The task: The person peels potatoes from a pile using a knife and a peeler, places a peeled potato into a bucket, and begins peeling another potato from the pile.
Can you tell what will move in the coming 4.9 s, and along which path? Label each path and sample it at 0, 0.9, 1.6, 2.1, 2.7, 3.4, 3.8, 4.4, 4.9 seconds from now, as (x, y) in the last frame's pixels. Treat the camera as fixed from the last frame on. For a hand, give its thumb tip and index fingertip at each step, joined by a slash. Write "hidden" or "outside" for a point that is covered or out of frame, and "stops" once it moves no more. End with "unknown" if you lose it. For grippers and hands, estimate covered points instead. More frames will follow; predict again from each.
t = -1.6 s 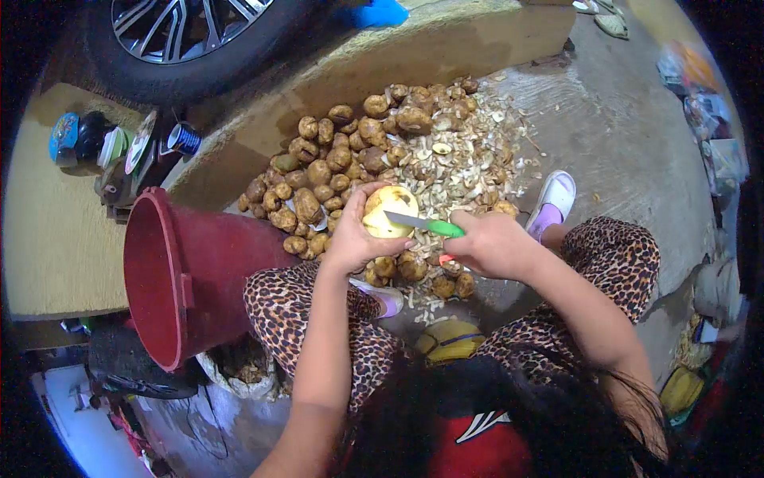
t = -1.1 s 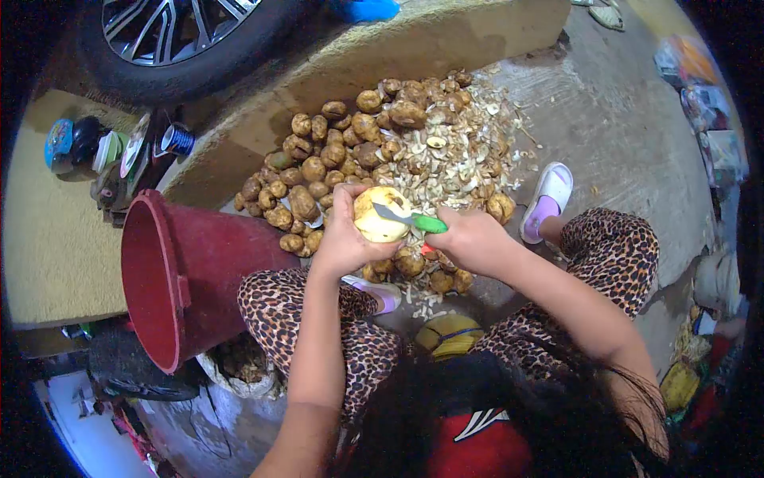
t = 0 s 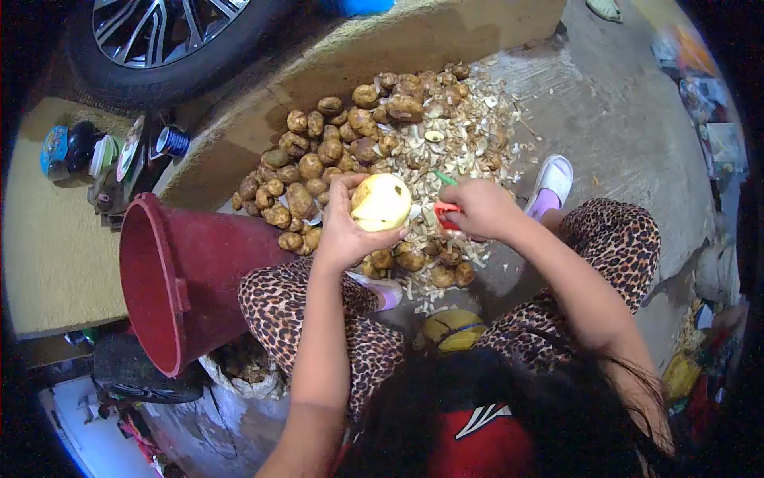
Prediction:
green-handled knife: (443, 177) (405, 205) (409, 214) (403, 201) (406, 190) (400, 210) (394, 216) (391, 207) (404, 196)
orange peeler: (445, 215) (420, 234) (426, 237) (419, 233) (426, 244) (425, 242) (415, 247) (404, 232) (413, 223)
pale, partly peeled potato: (381, 203) (373, 204) (362, 198) (369, 202) (372, 199) (371, 198) (364, 200) (362, 201) (370, 203)
left hand: (407, 230)/(365, 178) (397, 232)/(361, 180) (388, 226)/(345, 170) (396, 228)/(351, 176) (396, 222)/(352, 176) (338, 181)/(368, 175) (330, 181)/(348, 181) (330, 179)/(344, 174) (347, 181)/(362, 186)
right hand: (452, 217)/(454, 209) (436, 237)/(432, 228) (446, 243)/(438, 237) (436, 233)/(431, 229) (430, 242)/(431, 233) (442, 241)/(437, 234) (434, 243)/(431, 241) (425, 233)/(417, 225) (430, 222)/(428, 219)

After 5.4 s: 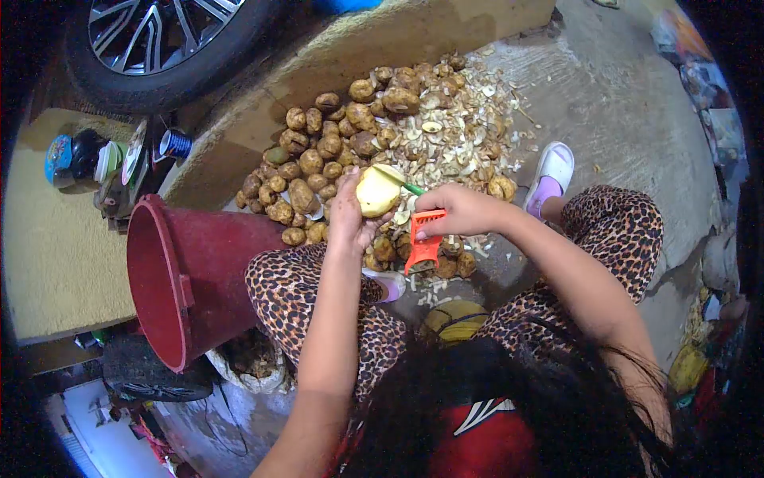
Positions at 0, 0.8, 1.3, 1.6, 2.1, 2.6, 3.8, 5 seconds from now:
green-handled knife: (403, 184) (484, 125) (484, 113) (458, 128) (501, 107) (457, 128) (506, 134) (455, 124)
orange peeler: (425, 239) (453, 139) (448, 129) (424, 165) (468, 123) (421, 168) (478, 115) (414, 162)
pale, partly peeled potato: (377, 191) (376, 190) (392, 197) (396, 191) (396, 198) (392, 196) (390, 196) (387, 190)
left hand: (355, 169)/(369, 173) (351, 164)/(377, 165) (365, 167)/(382, 171) (368, 165)/(383, 170) (366, 164)/(386, 169) (374, 164)/(397, 166) (374, 169)/(395, 169) (363, 177)/(392, 166)
right hand: (421, 237)/(428, 229) (462, 120)/(456, 121) (453, 113)/(458, 108) (429, 137)/(434, 134) (466, 101)/(470, 103) (425, 142)/(428, 143) (480, 100)/(481, 105) (421, 134)/(424, 140)

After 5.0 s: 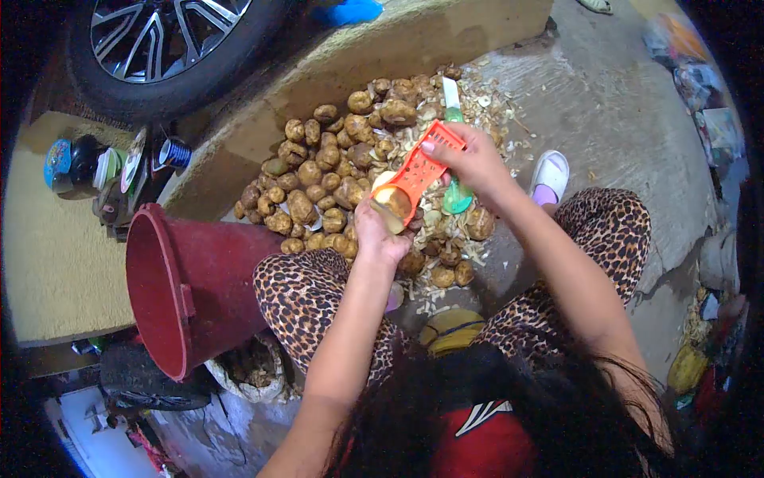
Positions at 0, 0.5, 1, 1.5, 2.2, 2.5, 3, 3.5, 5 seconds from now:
green-handled knife: (455, 139) (454, 145) (464, 132) (461, 132) (486, 113) (478, 117) (458, 137) (499, 112) (483, 145)
orange peeler: (418, 173) (418, 173) (430, 162) (421, 170) (451, 137) (445, 144) (422, 171) (465, 122) (448, 163)
pale, partly peeled potato: (390, 200) (387, 199) (401, 202) (389, 202) (396, 179) (401, 194) (394, 195) (404, 200) (421, 209)
left hand: (368, 188)/(394, 177) (372, 188)/(395, 175) (379, 184)/(413, 179) (375, 184)/(406, 181) (365, 173)/(404, 170) (365, 171)/(410, 172) (366, 171)/(405, 170) (371, 171)/(417, 175) (445, 236)/(426, 185)
right hand: (424, 147)/(427, 153) (426, 145)/(426, 152) (443, 125)/(447, 130) (430, 141)/(430, 146) (453, 121)/(460, 125) (445, 128)/(453, 127) (428, 148)/(430, 151) (470, 103)/(471, 111) (453, 140)/(453, 146)

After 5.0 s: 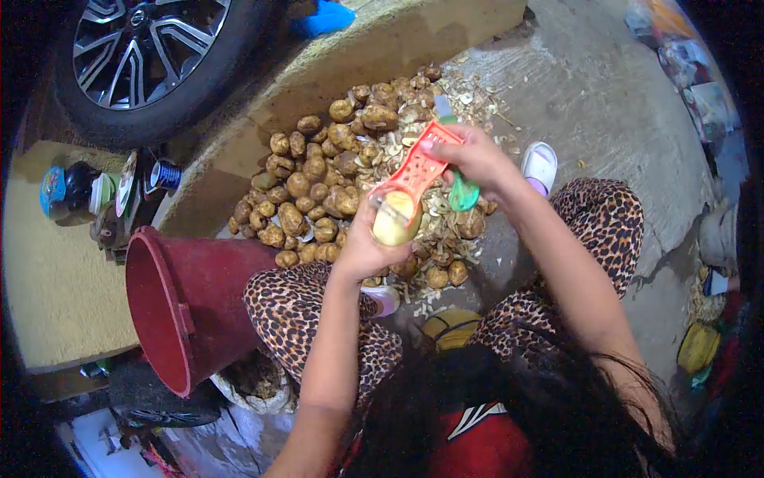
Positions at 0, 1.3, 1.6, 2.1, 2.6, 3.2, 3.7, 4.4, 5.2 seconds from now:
green-handled knife: (454, 149) (439, 148) (433, 148) (438, 140) (469, 118) (439, 141) (470, 119) (484, 115) (454, 124)
orange peeler: (418, 171) (403, 185) (397, 187) (402, 181) (434, 136) (411, 177) (435, 140) (449, 127) (419, 152)
pale, partly peeled potato: (395, 220) (376, 208) (366, 210) (374, 205) (365, 205) (381, 210) (389, 219) stops
left hand: (420, 246)/(399, 194) (346, 190)/(382, 182) (337, 196)/(366, 188) (352, 186)/(374, 180) (340, 193)/(355, 183) (405, 237)/(391, 190) (395, 251)/(394, 198) (360, 215)/(379, 193) (365, 189)/(376, 192)
right hand: (421, 147)/(423, 153) (407, 160)/(414, 164) (402, 166)/(410, 168) (408, 153)/(412, 157) (438, 116)/(442, 122) (408, 161)/(413, 152) (438, 127)/(442, 124) (451, 109)/(456, 112) (421, 137)/(427, 132)

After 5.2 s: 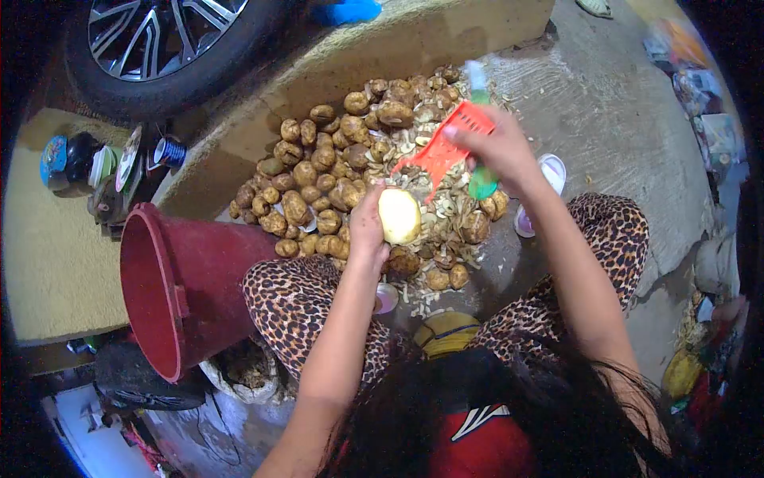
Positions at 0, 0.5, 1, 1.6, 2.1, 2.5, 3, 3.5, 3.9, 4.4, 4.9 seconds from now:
green-handled knife: (481, 125) (452, 154) (491, 124) (448, 154) (468, 137) (492, 115) (504, 104) (499, 105) (478, 118) (473, 128) (469, 129)
orange peeler: (444, 149) (421, 196) (457, 142) (418, 197) (434, 159) (457, 144) (476, 145) (478, 146) (463, 160) (460, 168) (459, 168)
pale, partly peeled potato: (399, 216) (398, 216) (397, 230) (387, 227) (385, 226) (179, 244) hidden hidden hidden hidden hidden
left hand: (382, 183)/(392, 187) (386, 182)/(405, 185) (389, 192)/(412, 204) (383, 196)/(408, 201) (379, 197)/(401, 203) (156, 239)/(165, 229) (177, 195)/(152, 189) (314, 168)/(311, 164) (317, 189)/(302, 179) (310, 161)/(308, 165) (303, 145)/(282, 151)
right hand: (448, 135)/(453, 130) (424, 181)/(426, 170) (454, 130)/(458, 129) (424, 172)/(427, 166) (438, 146)/(442, 145) (462, 131)/(473, 130) (479, 134)/(492, 126) (481, 136)/(495, 132) (465, 152)/(479, 146) (464, 160)/(477, 152) (461, 162)/(474, 155)

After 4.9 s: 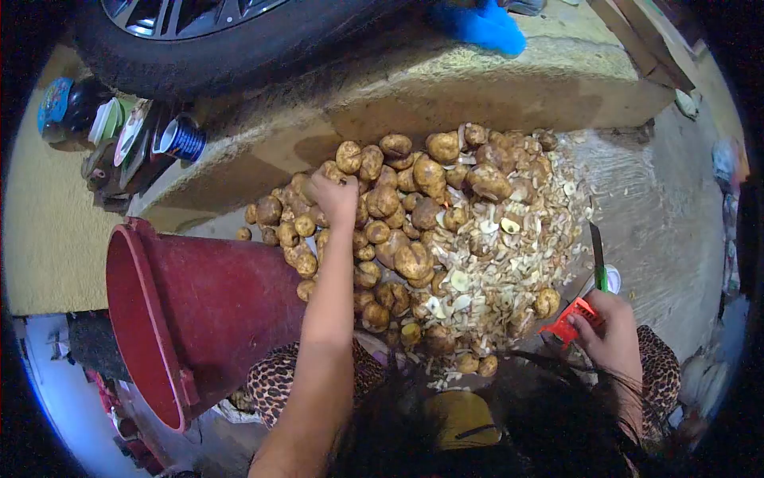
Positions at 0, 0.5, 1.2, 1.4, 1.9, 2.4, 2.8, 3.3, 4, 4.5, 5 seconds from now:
green-handled knife: (600, 280) (590, 289) (598, 343) (592, 368) (526, 379) (636, 301) (641, 277) (624, 290) (626, 301) (638, 360) (626, 334)
orange peeler: (571, 323) (562, 338) (555, 399) (549, 419) (512, 419) (603, 339) (604, 320) (593, 335) (593, 348) (582, 413) (588, 361)
brown unpeeled potato: (349, 157) (340, 165) (396, 423) (422, 410) (468, 362) (439, 340) (403, 331) hidden hidden hidden hidden
large brown unpeeled potato: (439, 339) (439, 339) (439, 339) (439, 339) (439, 339) (439, 339) (439, 339) (441, 346) (457, 342) (519, 384) (537, 373)
left hand: (351, 174)/(319, 172) (335, 165)/(347, 154) (309, 430)/(388, 327) (364, 386)/(444, 361) (446, 327)/(483, 329) (457, 332)/(450, 324) (413, 328)/(406, 322) (443, 351)/(440, 333) (457, 343)/(453, 334) (509, 382)/(535, 338) (532, 360)/(551, 329)
right hand: (577, 318)/(592, 313) (572, 334)/(587, 327) (567, 394)/(582, 379) (560, 418)/(574, 402) (519, 419)/(526, 410) (612, 336)/(618, 319) (615, 313)/(625, 294) (603, 327)/(613, 313) (603, 344)/(611, 334) (598, 412)/(605, 390) (605, 344)/(599, 344)

